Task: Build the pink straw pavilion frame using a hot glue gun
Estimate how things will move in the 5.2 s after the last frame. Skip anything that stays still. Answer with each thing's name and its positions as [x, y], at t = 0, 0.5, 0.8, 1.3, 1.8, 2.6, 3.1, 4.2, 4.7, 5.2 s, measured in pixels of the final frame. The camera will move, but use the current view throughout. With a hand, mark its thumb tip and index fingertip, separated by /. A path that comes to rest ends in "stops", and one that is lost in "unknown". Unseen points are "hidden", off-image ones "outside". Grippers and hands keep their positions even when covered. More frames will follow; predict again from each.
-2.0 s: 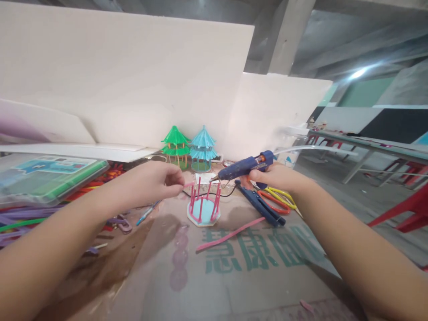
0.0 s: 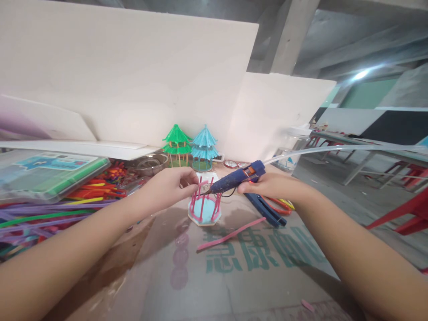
dark blue hot glue gun: [239, 177] [240, 179] [253, 147] [215, 164] [219, 168] stops
short pink straw piece: [201, 194] [202, 194] [198, 176] [190, 162] [193, 165] [207, 187] [208, 188] [206, 195] stops
left hand: [200, 186]/[197, 189] [200, 187]/[197, 190] [195, 181]/[192, 183] [191, 165]/[181, 172] [189, 170]/[183, 173] [204, 194]/[201, 197] [208, 193]/[201, 190] [206, 203]/[207, 203] stops
right hand: [233, 188]/[231, 187] [234, 188]/[236, 192] [250, 152]/[243, 173] [216, 171]/[217, 171] [231, 180]/[234, 179] [217, 192]/[208, 190] [219, 189]/[218, 191] [213, 195]/[210, 198] [214, 197]/[207, 198] [215, 196]/[206, 199]

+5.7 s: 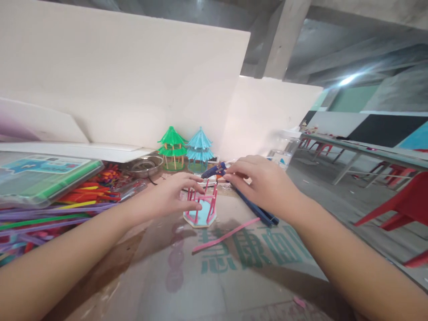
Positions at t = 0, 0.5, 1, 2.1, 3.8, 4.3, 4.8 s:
dark blue hot glue gun: [214, 171] [214, 171] [214, 171] [237, 147] hidden [248, 185] [248, 184]
left hand: [200, 205]/[204, 193] [207, 194]/[208, 193] [209, 200]/[210, 194] [209, 199]/[210, 194] [205, 195]/[205, 197] stops
right hand: [226, 176]/[226, 179] [216, 198]/[212, 201] [223, 196]/[223, 201] [230, 157]/[227, 162] unknown

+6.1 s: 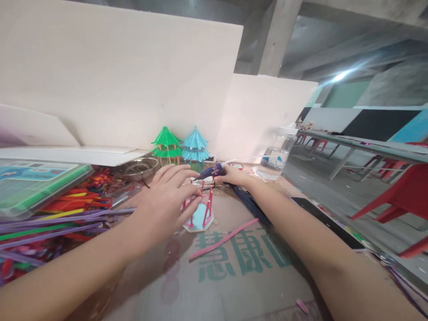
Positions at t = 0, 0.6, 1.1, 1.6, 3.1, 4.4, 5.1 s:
pink straw pavilion frame on octagonal base: [199, 214] [199, 214] [199, 214] [199, 214] [196, 214] [198, 207] [186, 201]
left hand: [200, 195]/[198, 199] [200, 196]/[199, 198] [200, 196]/[200, 199] [202, 197]/[202, 199] [194, 213]/[186, 173] [188, 220]/[186, 183] [180, 208]/[169, 178]
right hand: [214, 180]/[215, 177] [228, 183]/[228, 195] [203, 210]/[197, 215] [202, 209]/[196, 215] [203, 183]/[193, 188] [209, 190]/[211, 198] [299, 133]/[299, 138]

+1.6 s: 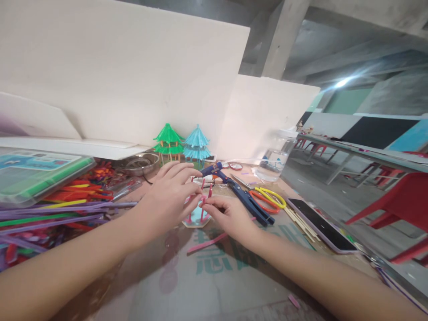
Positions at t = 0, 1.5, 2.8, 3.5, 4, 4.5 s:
pink straw pavilion frame on octagonal base: [198, 211] [196, 209] [198, 203] [186, 197] stops
clear plastic water bottle: [276, 155] [276, 155] [276, 155] [276, 155] [274, 148] [346, 143]
white bottle lid: [286, 133] [286, 133] [286, 133] [286, 133] [283, 129] [383, 102]
left hand: [203, 193]/[203, 195] [194, 209]/[188, 170] [187, 215]/[188, 179] [180, 203]/[170, 174] unknown
right hand: [202, 205]/[196, 210] [205, 179]/[195, 183] [210, 187]/[211, 195] [300, 136]/[299, 140] [272, 139]/[275, 140] [341, 134]/[350, 133]

